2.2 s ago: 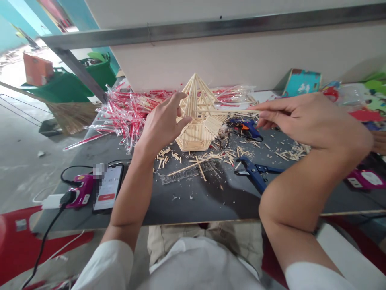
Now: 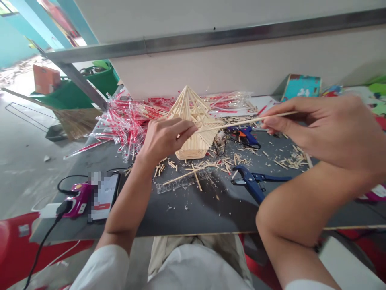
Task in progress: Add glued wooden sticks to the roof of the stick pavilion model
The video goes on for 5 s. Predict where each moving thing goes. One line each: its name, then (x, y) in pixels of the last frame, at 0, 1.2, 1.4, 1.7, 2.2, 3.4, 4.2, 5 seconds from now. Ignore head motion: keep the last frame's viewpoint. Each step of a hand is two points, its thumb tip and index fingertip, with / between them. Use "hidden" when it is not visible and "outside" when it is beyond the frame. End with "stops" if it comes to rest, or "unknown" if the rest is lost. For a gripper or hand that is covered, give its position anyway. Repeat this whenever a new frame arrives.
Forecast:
wooden stick: (244, 122) (192, 120) (194, 129) (197, 125) (196, 121) (203, 119) (193, 125) (194, 126)
left hand: (194, 130)/(193, 130) (197, 127)/(195, 141) (199, 133)/(197, 146) (201, 134)/(199, 146) (197, 134)/(196, 144) (203, 134)/(203, 144) (196, 131)/(190, 143) (195, 131)/(191, 143)
right hand: (267, 118)/(263, 119) (199, 148)/(203, 154) (203, 122)/(203, 125) (197, 105)/(197, 105) (197, 107)/(199, 106) (203, 108)/(201, 110) (194, 111)/(197, 116) (194, 111)/(196, 115)

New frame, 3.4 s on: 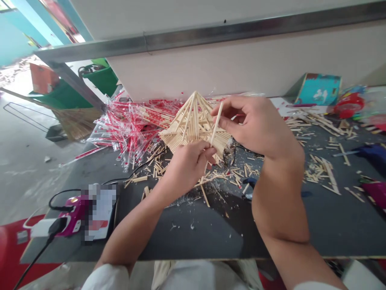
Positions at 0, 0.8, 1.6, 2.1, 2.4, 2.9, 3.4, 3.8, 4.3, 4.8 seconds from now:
wooden stick: (214, 133) (201, 136) (201, 137) (201, 136) (200, 136) (201, 138) (201, 138) (202, 140) (200, 138) (200, 138)
left hand: (214, 150)/(213, 161) (204, 144)/(196, 156) (204, 144)/(197, 155) (204, 143)/(197, 154) (204, 141)/(199, 155) (206, 143)/(210, 151) (202, 142)/(206, 144) (206, 145)/(210, 140) (203, 142)/(209, 141) (203, 141)/(209, 141)
right hand: (215, 120)/(212, 122) (203, 121)/(205, 126) (202, 121)/(205, 125) (202, 121)/(204, 125) (202, 121)/(204, 125) (203, 121)/(206, 128) (203, 122)/(207, 128) (204, 114)/(206, 116) (204, 109)/(206, 112) (200, 114)/(204, 116)

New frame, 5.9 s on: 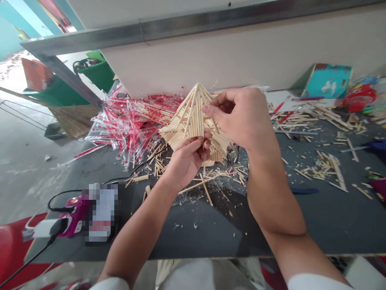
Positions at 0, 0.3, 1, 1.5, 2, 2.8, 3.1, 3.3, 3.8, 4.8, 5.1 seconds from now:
wooden stick: (203, 135) (203, 134) (203, 134) (203, 134) (207, 145) (219, 187) (216, 188) (217, 188) (217, 187) (221, 177) (220, 179)
left hand: (204, 138)/(212, 138) (204, 137)/(210, 137) (206, 137)/(210, 137) (206, 138)/(209, 137) (209, 148)/(212, 150) (216, 194)/(218, 197) (213, 193)/(217, 196) (212, 191)/(214, 196) (210, 190)/(212, 195) (205, 185)/(208, 180) (206, 185)/(208, 180)
right hand: (203, 108)/(207, 111) (201, 109)/(208, 111) (203, 109)/(208, 111) (203, 109)/(208, 112) (222, 103)/(224, 111) (222, 184)/(218, 184) (220, 186)/(216, 185) (220, 188)/(216, 186) (220, 188)/(215, 189) (263, 211)/(271, 180) (277, 210)/(279, 189)

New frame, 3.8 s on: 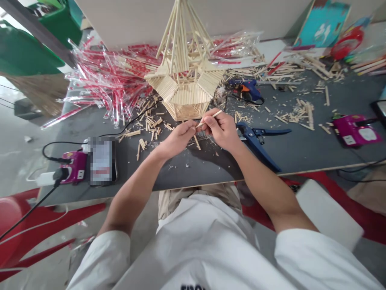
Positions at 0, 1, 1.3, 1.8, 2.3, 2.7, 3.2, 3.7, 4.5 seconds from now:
blue cutting pliers: (253, 139) (253, 140) (251, 138) (221, 139) (216, 136) stops
left hand: (198, 128)/(200, 134) (194, 126)/(197, 125) (195, 127)/(197, 125) (195, 126)/(196, 126) (197, 134)/(201, 129) stops
right hand: (206, 117)/(203, 124) (244, 149)/(253, 124) (256, 145)/(259, 130) (217, 143)/(223, 151) (213, 140)/(215, 146) (210, 140)/(212, 145) (210, 141)/(211, 145) (209, 142)/(213, 150) (211, 142)/(217, 152)

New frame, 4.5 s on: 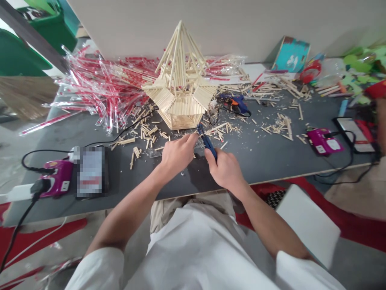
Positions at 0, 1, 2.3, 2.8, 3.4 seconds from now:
wooden stick: (200, 136) hidden hidden (223, 45) hidden
blue cutting pliers: (209, 145) (210, 149) (209, 157) stops
left hand: (192, 143)/(195, 141) (191, 139)/(190, 140) (193, 137)/(191, 136) (210, 92)/(198, 51) (200, 83)/(193, 19)
right hand: (206, 150)/(211, 160) (208, 155)/(217, 163) (258, 96)/(263, 97) (221, 60)/(225, 73) (189, 79)/(195, 86)

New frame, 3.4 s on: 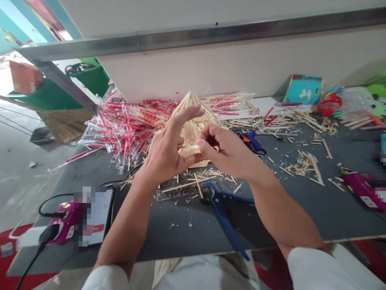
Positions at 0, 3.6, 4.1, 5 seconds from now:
blue hot glue gun: (250, 141) (240, 106) (243, 105) (239, 107)
right hand: (198, 143)/(204, 148) (240, 122)/(241, 109) (238, 122)/(242, 110) (237, 123)/(237, 111)

